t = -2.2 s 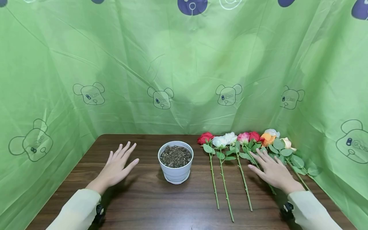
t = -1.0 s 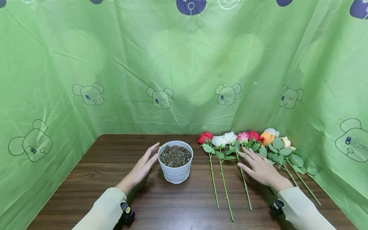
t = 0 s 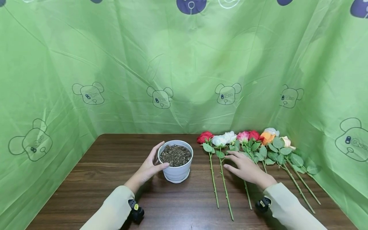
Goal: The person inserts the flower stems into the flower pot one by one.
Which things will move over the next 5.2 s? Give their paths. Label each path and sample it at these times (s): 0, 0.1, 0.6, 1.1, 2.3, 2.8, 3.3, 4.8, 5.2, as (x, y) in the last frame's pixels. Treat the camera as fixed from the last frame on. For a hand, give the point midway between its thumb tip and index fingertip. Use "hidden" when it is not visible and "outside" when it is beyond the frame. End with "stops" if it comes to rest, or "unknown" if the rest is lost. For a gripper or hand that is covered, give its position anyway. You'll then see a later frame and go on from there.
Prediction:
red rose with green stem: (211, 162) (211, 162) (211, 162) (211, 162) (210, 138) (203, 116) (191, 103) (166, 115) (167, 117)
right hand: (224, 162) (222, 163) (214, 166) (210, 171) (209, 150) (202, 133) (189, 123) (164, 130) (165, 132)

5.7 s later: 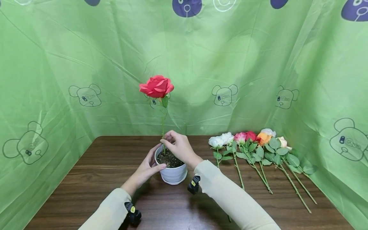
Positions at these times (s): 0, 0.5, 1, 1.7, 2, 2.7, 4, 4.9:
right hand: (161, 141) (161, 142) (161, 143) (159, 143) (159, 142) (170, 142) (211, 159) (219, 181)

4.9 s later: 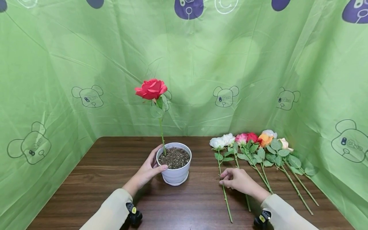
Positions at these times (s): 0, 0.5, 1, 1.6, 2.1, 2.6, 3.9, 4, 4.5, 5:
white rose with green stem: (220, 172) (221, 172) (221, 172) (220, 172) (219, 171) (217, 160) (204, 120) (204, 115) (194, 105) (192, 103)
right hand: (220, 182) (220, 181) (222, 182) (222, 184) (220, 182) (218, 171) (202, 139) (201, 136) (190, 128) (184, 123)

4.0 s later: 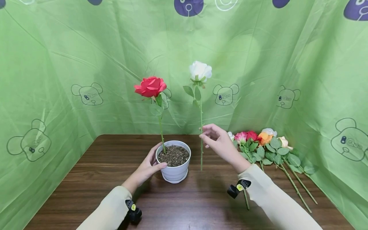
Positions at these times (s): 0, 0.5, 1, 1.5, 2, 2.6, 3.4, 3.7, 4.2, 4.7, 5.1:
white rose with green stem: (201, 112) (191, 103) (189, 101) (180, 106) (175, 110) (171, 113) (171, 114) (168, 116) (171, 116) (170, 117) (167, 117)
right hand: (200, 134) (189, 126) (184, 122) (176, 122) (172, 126) (169, 131) (167, 134) (166, 136) (167, 139) stops

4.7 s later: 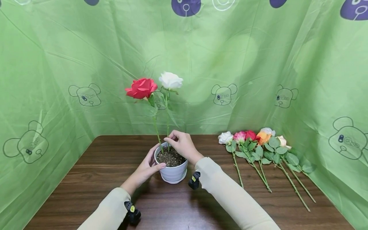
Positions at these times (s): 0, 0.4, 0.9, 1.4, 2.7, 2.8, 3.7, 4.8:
right hand: (165, 141) (165, 141) (165, 141) (165, 141) (167, 135) (168, 136) (194, 143) (231, 162)

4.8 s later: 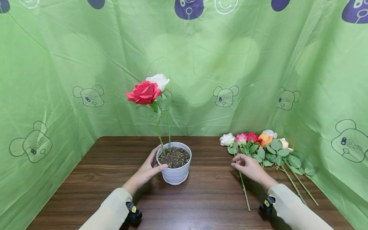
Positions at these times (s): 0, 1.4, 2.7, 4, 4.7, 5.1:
pale blush-white rose with green stem: (239, 168) (237, 168) (231, 156) (217, 127) (209, 108) (200, 104)
right hand: (232, 164) (237, 174) (230, 164) (215, 143) (203, 126) (193, 124)

